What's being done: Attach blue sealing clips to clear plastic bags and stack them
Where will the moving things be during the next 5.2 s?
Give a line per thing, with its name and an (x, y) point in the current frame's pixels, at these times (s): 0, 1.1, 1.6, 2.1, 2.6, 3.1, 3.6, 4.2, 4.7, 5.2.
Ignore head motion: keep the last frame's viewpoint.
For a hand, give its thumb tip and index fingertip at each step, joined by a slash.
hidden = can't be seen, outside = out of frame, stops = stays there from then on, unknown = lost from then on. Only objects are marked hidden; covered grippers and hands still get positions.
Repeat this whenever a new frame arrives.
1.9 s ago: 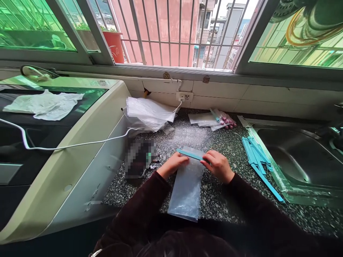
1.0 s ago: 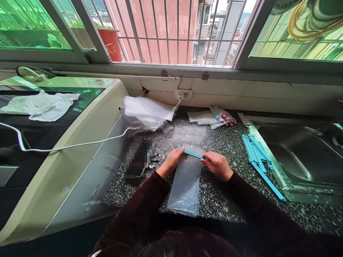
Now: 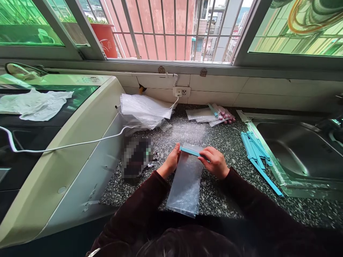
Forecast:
blue sealing clip: (192, 152) (192, 152) (192, 152) (192, 152) (193, 151) (195, 151) (196, 150) (199, 149) (202, 149) (208, 149)
left hand: (180, 141)/(191, 154) (183, 143)/(186, 155) (182, 142)/(187, 154) (182, 143)/(187, 153) (182, 143)/(185, 153) (183, 142)/(184, 152) (181, 142)/(183, 152) (179, 140)/(183, 149) (178, 139)/(182, 149) (176, 138)/(180, 148)
right hand: (199, 157)/(199, 155) (202, 156)/(198, 152) (202, 156)/(198, 153) (203, 156)/(198, 152) (203, 155)/(200, 151) (205, 154)/(202, 150) (207, 153)/(204, 148) (210, 151)/(208, 147) (214, 150)/(213, 146) (217, 149)/(217, 146)

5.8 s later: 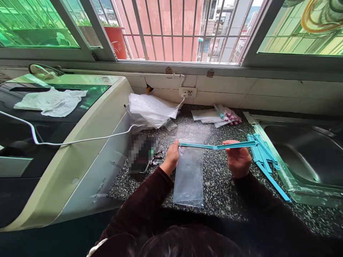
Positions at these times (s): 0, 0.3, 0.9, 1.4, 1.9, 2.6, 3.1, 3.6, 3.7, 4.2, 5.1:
blue sealing clip: (215, 148) (215, 147) (214, 145) (214, 145) (215, 148) (214, 150) (226, 143) (215, 149) (215, 150) (213, 152) (211, 150)
left hand: (179, 137)/(183, 147) (178, 138)/(182, 146) (176, 138)/(181, 143) (176, 137)/(181, 143) (178, 137)/(181, 145) (178, 137)/(182, 146) (191, 149)/(190, 148) (193, 149)/(195, 149) (193, 149)/(194, 151) (192, 147)/(190, 150) (189, 146)/(185, 149)
right hand: (227, 149)/(226, 144) (228, 147)/(227, 143) (230, 146)/(230, 142) (229, 146)/(230, 142) (216, 153)/(218, 144) (213, 153)/(213, 151) (223, 144)/(224, 143) (214, 150)/(214, 149) (213, 150)/(213, 149) (211, 153)/(212, 151) (216, 153)/(217, 150)

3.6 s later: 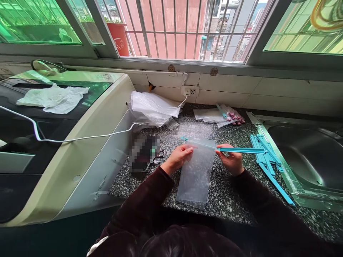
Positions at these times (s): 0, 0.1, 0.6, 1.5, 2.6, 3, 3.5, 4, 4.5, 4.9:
blue sealing clip: (218, 149) (217, 150) (215, 152) (213, 150) (203, 150) (200, 149) (197, 149) stops
left hand: (195, 148)/(196, 149) (195, 149)/(196, 151) (194, 147)/(192, 150) (190, 146)/(187, 149) (193, 148)/(191, 150) (193, 148)/(192, 152) (194, 150)/(193, 153) (196, 150)/(192, 156) (197, 151)/(194, 155) (197, 152)/(195, 154)
right hand: (216, 150)/(216, 149) (216, 151)/(216, 149) (213, 154)/(214, 152) (218, 153)/(219, 150) (214, 157)/(212, 152) (213, 157)/(210, 151) (213, 157)/(208, 150) (212, 156)/(206, 150) stops

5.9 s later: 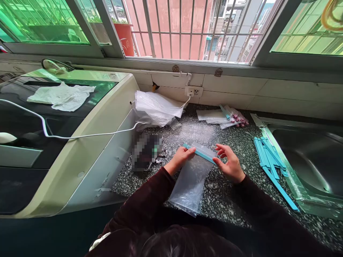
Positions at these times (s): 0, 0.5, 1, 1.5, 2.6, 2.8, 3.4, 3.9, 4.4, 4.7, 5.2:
clear plastic bag: (192, 180) (192, 183) (192, 183) (193, 182) (204, 166) (205, 166) (202, 172) (202, 166) (199, 168) (200, 166) (200, 169)
blue sealing clip: (201, 154) (202, 158) (202, 156) (202, 156) (215, 147) (214, 147) (207, 154) (203, 146) stops
left hand: (196, 148)/(188, 158) (199, 153)/(191, 159) (198, 148)/(190, 155) (198, 148)/(190, 156) (204, 160)/(199, 168) (204, 160)/(198, 168) (203, 155)/(195, 156) (198, 149)/(192, 153) (197, 148)/(190, 152) (198, 148)/(191, 153) (198, 149)/(196, 151)
right hand: (213, 157)/(213, 146) (208, 163)/(211, 166) (209, 162)/(211, 164) (209, 162)/(211, 163) (222, 151)/(222, 153) (222, 152)/(222, 153) (215, 158)/(215, 156) (212, 158)/(213, 161) (210, 160)/(211, 161) (216, 154)/(220, 147) (217, 151)/(216, 149)

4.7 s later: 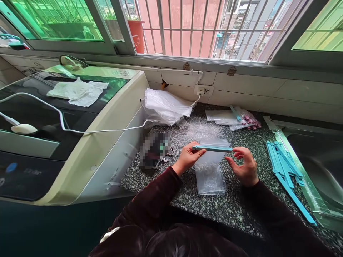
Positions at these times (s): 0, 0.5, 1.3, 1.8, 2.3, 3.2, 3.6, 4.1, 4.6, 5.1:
clear plastic bag: (210, 168) (209, 172) (230, 115) (230, 115) (224, 115) (232, 116) stops
blue sealing clip: (213, 148) (212, 148) (244, 110) (244, 116) stops
clear plastic bag: hidden hidden hidden hidden hidden (183, 107) (196, 108) (228, 145) (228, 152) (218, 145)
left hand: (207, 150)/(200, 154) (208, 150)/(204, 152) (218, 124)/(216, 121) (213, 119)/(212, 113) (208, 122)/(207, 115) (176, 107)/(177, 105) (171, 110)/(174, 107) (199, 136)/(197, 138) (206, 156)/(200, 157) (197, 142)/(194, 144)
right hand: (226, 157)/(230, 150) (227, 153)/(225, 151) (245, 120)/(246, 121) (243, 118)/(244, 118) (224, 114)/(224, 114) (196, 104)/(195, 106) (227, 107)/(223, 108) (277, 137)/(272, 140) (266, 140)/(262, 141) (249, 157)/(248, 158)

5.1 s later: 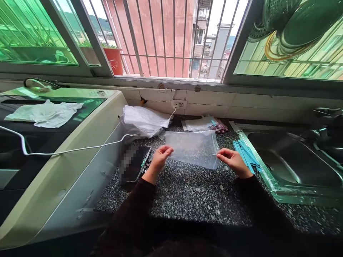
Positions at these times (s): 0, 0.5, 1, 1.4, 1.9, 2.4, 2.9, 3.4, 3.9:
clear plastic bag: (192, 149) (195, 148) (196, 149) (197, 156) (199, 163) (206, 168) (202, 181) (191, 193) (184, 201)
left hand: (174, 149)/(172, 152) (174, 152)/(171, 154) (171, 152)/(170, 155) (172, 153)/(171, 156) (175, 152)/(171, 156) (180, 165)/(183, 159) (188, 172)/(189, 175) (193, 173)/(188, 178) (193, 170)/(189, 175)
right hand: (216, 155)/(217, 157) (219, 152)/(220, 154) (221, 150)/(223, 153) (220, 150)/(221, 152) (224, 151)/(224, 154) (229, 148)/(230, 151) (213, 154)/(216, 157) (199, 158)/(201, 162) (191, 162)/(193, 165)

